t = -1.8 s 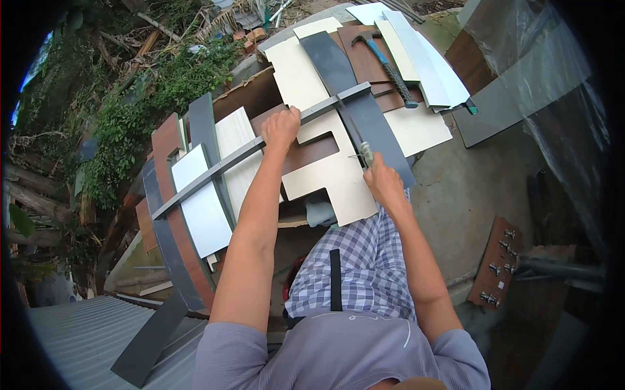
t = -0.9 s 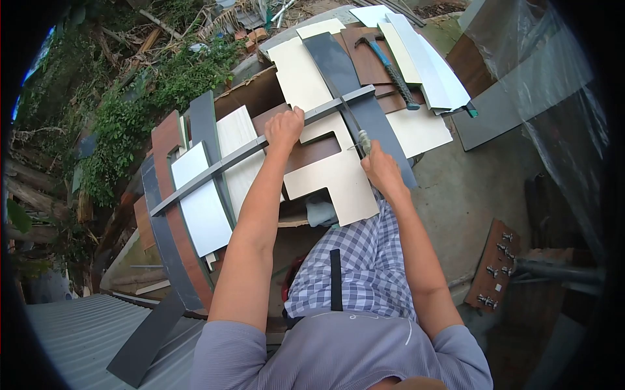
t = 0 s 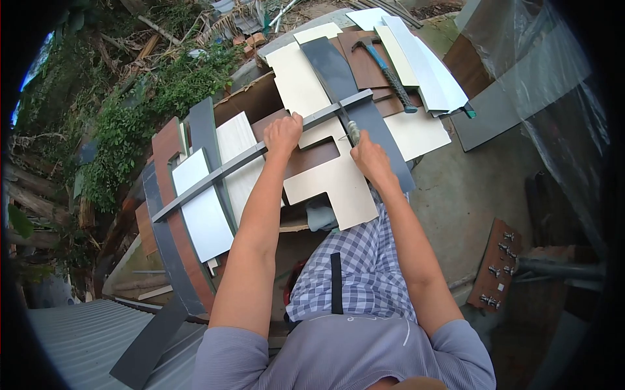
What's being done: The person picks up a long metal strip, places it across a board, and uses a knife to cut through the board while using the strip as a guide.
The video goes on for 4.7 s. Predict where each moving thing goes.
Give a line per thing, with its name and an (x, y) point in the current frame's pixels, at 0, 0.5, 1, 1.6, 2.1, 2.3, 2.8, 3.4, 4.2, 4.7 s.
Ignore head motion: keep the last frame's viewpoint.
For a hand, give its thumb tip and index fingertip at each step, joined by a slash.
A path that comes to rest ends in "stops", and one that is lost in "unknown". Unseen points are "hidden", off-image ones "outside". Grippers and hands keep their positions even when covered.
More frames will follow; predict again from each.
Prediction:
hacksaw with wrapped handle: (351, 124) (352, 126) (367, 156) (367, 161) (358, 139) (368, 165) (356, 137) (348, 122) (361, 145) (348, 122)
right hand: (357, 150)/(364, 143) (359, 152)/(366, 146) (374, 185)/(381, 176) (375, 188)/(382, 181) (365, 165)/(371, 157) (375, 195)/(380, 186) (362, 163)/(367, 157) (356, 148)/(362, 141) (367, 173)/(374, 167) (354, 142)/(360, 138)

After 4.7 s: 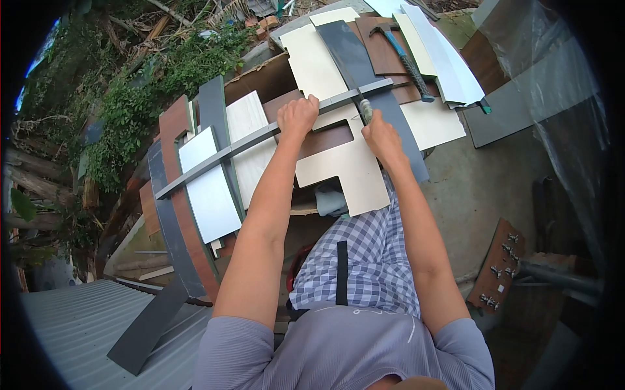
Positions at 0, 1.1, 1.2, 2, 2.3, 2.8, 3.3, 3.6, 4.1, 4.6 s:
hacksaw with wrapped handle: (364, 105) (388, 157) (380, 129) (370, 111) (378, 129) (368, 109) (384, 146) (369, 111) (382, 134) (386, 153)
right hand: (370, 127)/(376, 122) (392, 185)/(399, 174) (385, 158)/(391, 150) (375, 136)/(381, 131) (383, 157)/(389, 150) (372, 136)/(379, 130) (388, 176)/(395, 167) (373, 137)/(380, 131) (388, 165)/(394, 158) (389, 182)/(396, 174)

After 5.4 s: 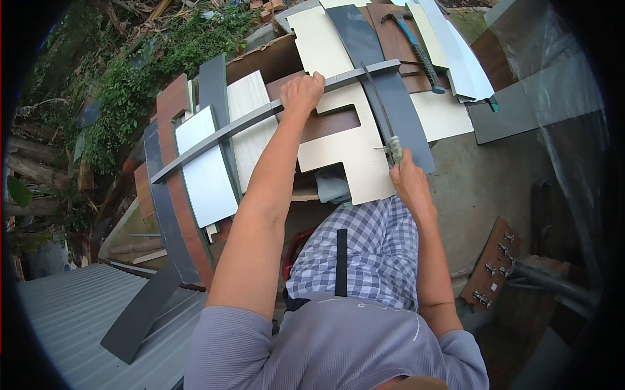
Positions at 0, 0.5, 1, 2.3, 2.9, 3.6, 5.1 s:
hacksaw with wrapped handle: (394, 137) (380, 98) (378, 94) (388, 114) (391, 130) (390, 128) (373, 90)
right hand: (397, 168)/(403, 160) (386, 125)/(391, 119) (381, 118)/(388, 113) (392, 144)/(399, 139) (394, 160)/(401, 152) (395, 158)/(401, 150) (377, 117)/(385, 111)

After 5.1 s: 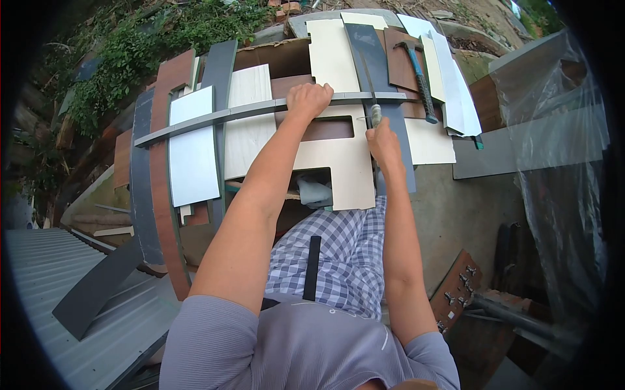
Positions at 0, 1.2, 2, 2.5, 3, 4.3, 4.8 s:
hacksaw with wrapped handle: (375, 106) (378, 112) (376, 104) (380, 117) (383, 148) (383, 150) (381, 134)
right hand: (373, 132)/(381, 128) (377, 138)/(384, 134) (374, 130)/(382, 127) (379, 143)/(386, 138) (381, 175)/(388, 171) (381, 178)/(387, 174) (379, 163)/(386, 159)

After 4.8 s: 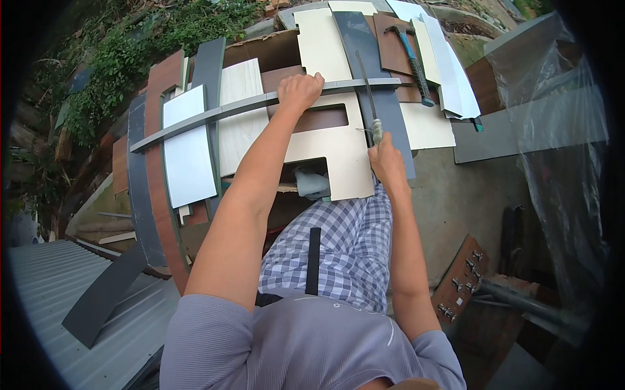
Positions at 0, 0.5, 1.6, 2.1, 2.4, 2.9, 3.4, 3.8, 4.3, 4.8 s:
hacksaw with wrapped handle: (376, 120) (371, 95) (377, 114) (377, 123) (373, 99) (379, 128) (375, 113) (370, 91) (378, 126) (376, 116)
right hand: (375, 150)/(383, 146) (371, 122)/(379, 118) (378, 142)/(384, 138) (377, 152)/(384, 148) (372, 124)/(379, 120) (379, 158)/(386, 153) (374, 143)/(381, 139) (370, 116)/(377, 113) (378, 154)/(384, 148) (376, 144)/(383, 141)

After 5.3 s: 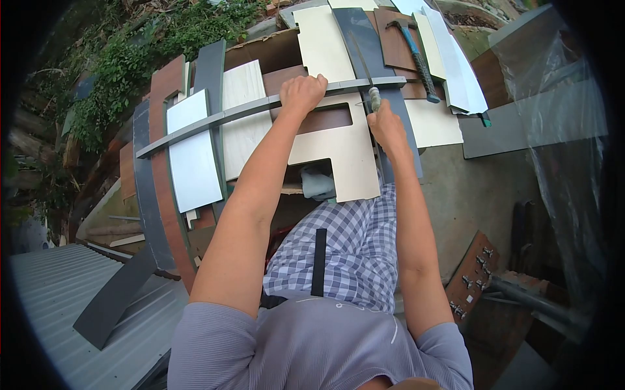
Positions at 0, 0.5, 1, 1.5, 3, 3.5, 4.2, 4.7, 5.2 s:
hacksaw with wrapped handle: (373, 90) (381, 112) (384, 139) (376, 97) (377, 101) (377, 96) (374, 92) (384, 137) (377, 104)
right hand: (375, 115)/(382, 111) (383, 141)/(390, 137) (385, 167)/(392, 164) (376, 124)/(384, 120) (377, 130)/(385, 127) (378, 125)/(385, 121) (376, 121)/(384, 117) (385, 164)/(391, 158) (378, 135)/(385, 131)

